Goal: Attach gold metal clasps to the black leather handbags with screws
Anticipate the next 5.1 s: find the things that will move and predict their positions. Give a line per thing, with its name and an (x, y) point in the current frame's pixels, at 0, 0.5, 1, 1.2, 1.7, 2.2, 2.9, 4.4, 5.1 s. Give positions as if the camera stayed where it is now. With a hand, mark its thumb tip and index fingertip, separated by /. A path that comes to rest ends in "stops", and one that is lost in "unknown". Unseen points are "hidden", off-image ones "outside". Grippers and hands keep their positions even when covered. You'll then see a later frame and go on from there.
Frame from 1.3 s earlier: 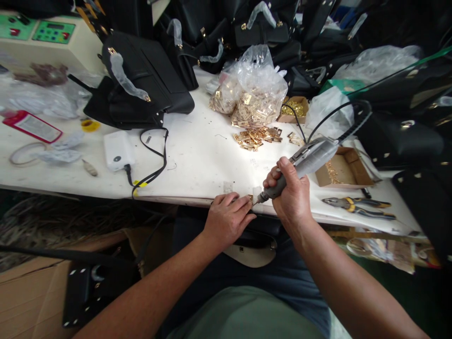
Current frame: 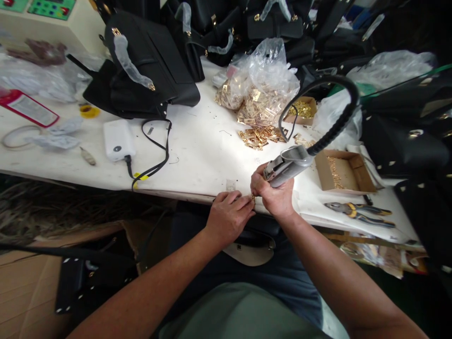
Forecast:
gray electric screwdriver: (285, 168) (284, 159) (334, 155) (351, 155) (327, 159) (299, 176) (301, 177) (297, 177) (265, 187)
left hand: (253, 212)/(255, 204) (254, 212)/(255, 205) (254, 212)/(254, 208) (254, 212)/(254, 208) (253, 212)/(255, 207) (256, 214)/(256, 207) (256, 211)/(256, 206) (255, 212)/(254, 192) (252, 206)/(248, 204)
right hand: (252, 175)/(256, 183) (253, 168)/(256, 177) (311, 149)/(302, 167) (327, 146)/(315, 164) (307, 151)/(301, 166) (273, 173)/(270, 186) (274, 174)/(271, 187) (269, 177)/(268, 190) (240, 201)/(246, 204)

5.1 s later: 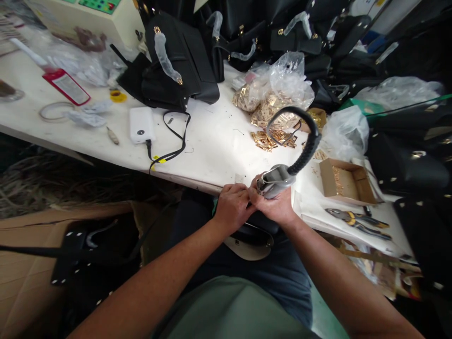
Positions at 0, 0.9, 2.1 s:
gray electric screwdriver: (274, 181) (310, 156) (285, 183)
black leather handbag: (251, 234) (251, 236) (273, 265)
left hand: (258, 200)/(254, 198) (258, 207)/(260, 187) (273, 272)/(266, 279)
right hand: (250, 190)/(256, 193) (277, 157)/(276, 170) (281, 260)/(286, 238)

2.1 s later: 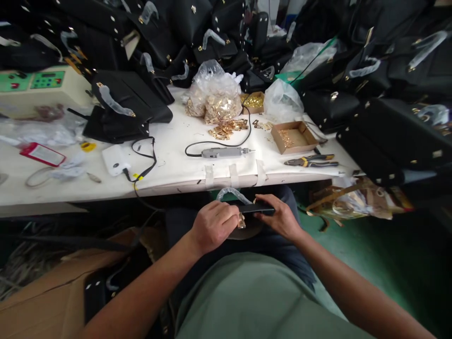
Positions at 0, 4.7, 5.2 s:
black leather handbag: (131, 101) (131, 101) (122, 102)
left hand: (239, 217)/(236, 224) (198, 169)/(201, 173) unknown
right hand: (256, 213)/(256, 196) (201, 117)/(205, 129) (140, 126)/(123, 105)

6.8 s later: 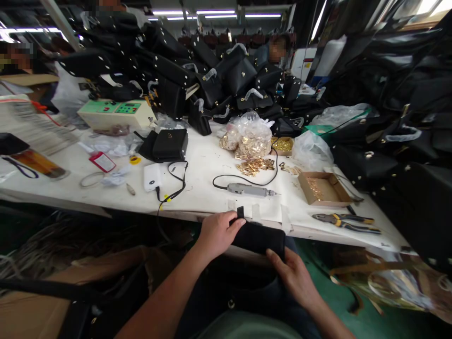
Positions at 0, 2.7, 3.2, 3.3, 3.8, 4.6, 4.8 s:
black leather handbag: (244, 268) (252, 272) (251, 275) (255, 274) (249, 247) (240, 220) (241, 224)
left hand: (243, 220)/(235, 230) (252, 239)/(239, 248) (250, 240)/(240, 247) (250, 238)/(241, 246) (248, 218)/(235, 228) (244, 214)/(242, 221) (245, 215)/(242, 222)

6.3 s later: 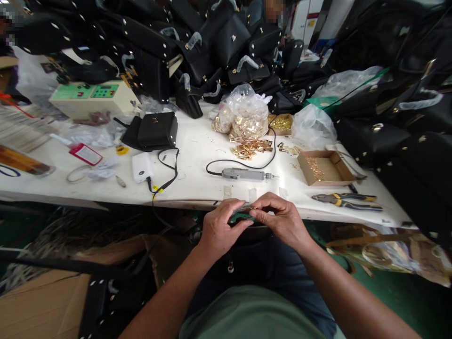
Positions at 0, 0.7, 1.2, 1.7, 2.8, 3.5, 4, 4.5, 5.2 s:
small gold metal clasp: (249, 208) (251, 223) (253, 222) (252, 220) (251, 222) (249, 218) (246, 219) (250, 212) (248, 209)
left hand: (249, 220)/(245, 205) (250, 225)/(250, 213) (248, 220)/(249, 219) (254, 225)/(252, 221) (248, 224)/(251, 224) (244, 221)/(248, 222) (242, 222)/(246, 225) (242, 222)/(250, 215) (240, 217)/(248, 210)
right hand: (252, 212)/(252, 211) (259, 228)/(250, 224) (257, 235)/(248, 223) (257, 226)/(248, 218) (256, 225)/(246, 223) (255, 220)/(247, 222) (253, 220)/(245, 223) (255, 211)/(249, 214) (253, 218)/(247, 213)

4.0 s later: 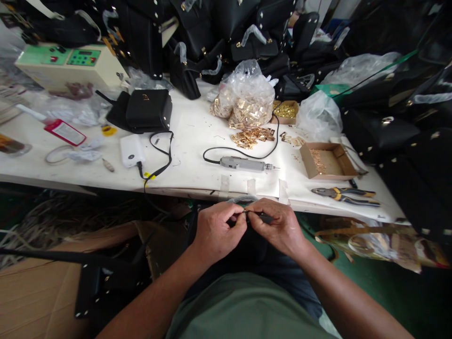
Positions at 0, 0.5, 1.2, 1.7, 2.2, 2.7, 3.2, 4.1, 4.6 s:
small gold metal clasp: (245, 211) (249, 204) (247, 201) (247, 202) (246, 199) stops
left hand: (240, 214)/(244, 217) (240, 214)/(249, 208) (238, 209)/(247, 202) (238, 210)/(249, 202) (239, 209)/(248, 200) (241, 206)/(248, 193) (243, 207)/(248, 195) (245, 205)/(251, 197) (245, 207)/(251, 201)
right hand: (252, 213)/(244, 215) (255, 204)/(249, 206) (252, 210)/(246, 205) (252, 209)/(246, 203) (251, 208)/(250, 199) (249, 209)/(244, 208) (267, 205)/(262, 203) (259, 206)/(251, 202) (252, 203)/(249, 204)

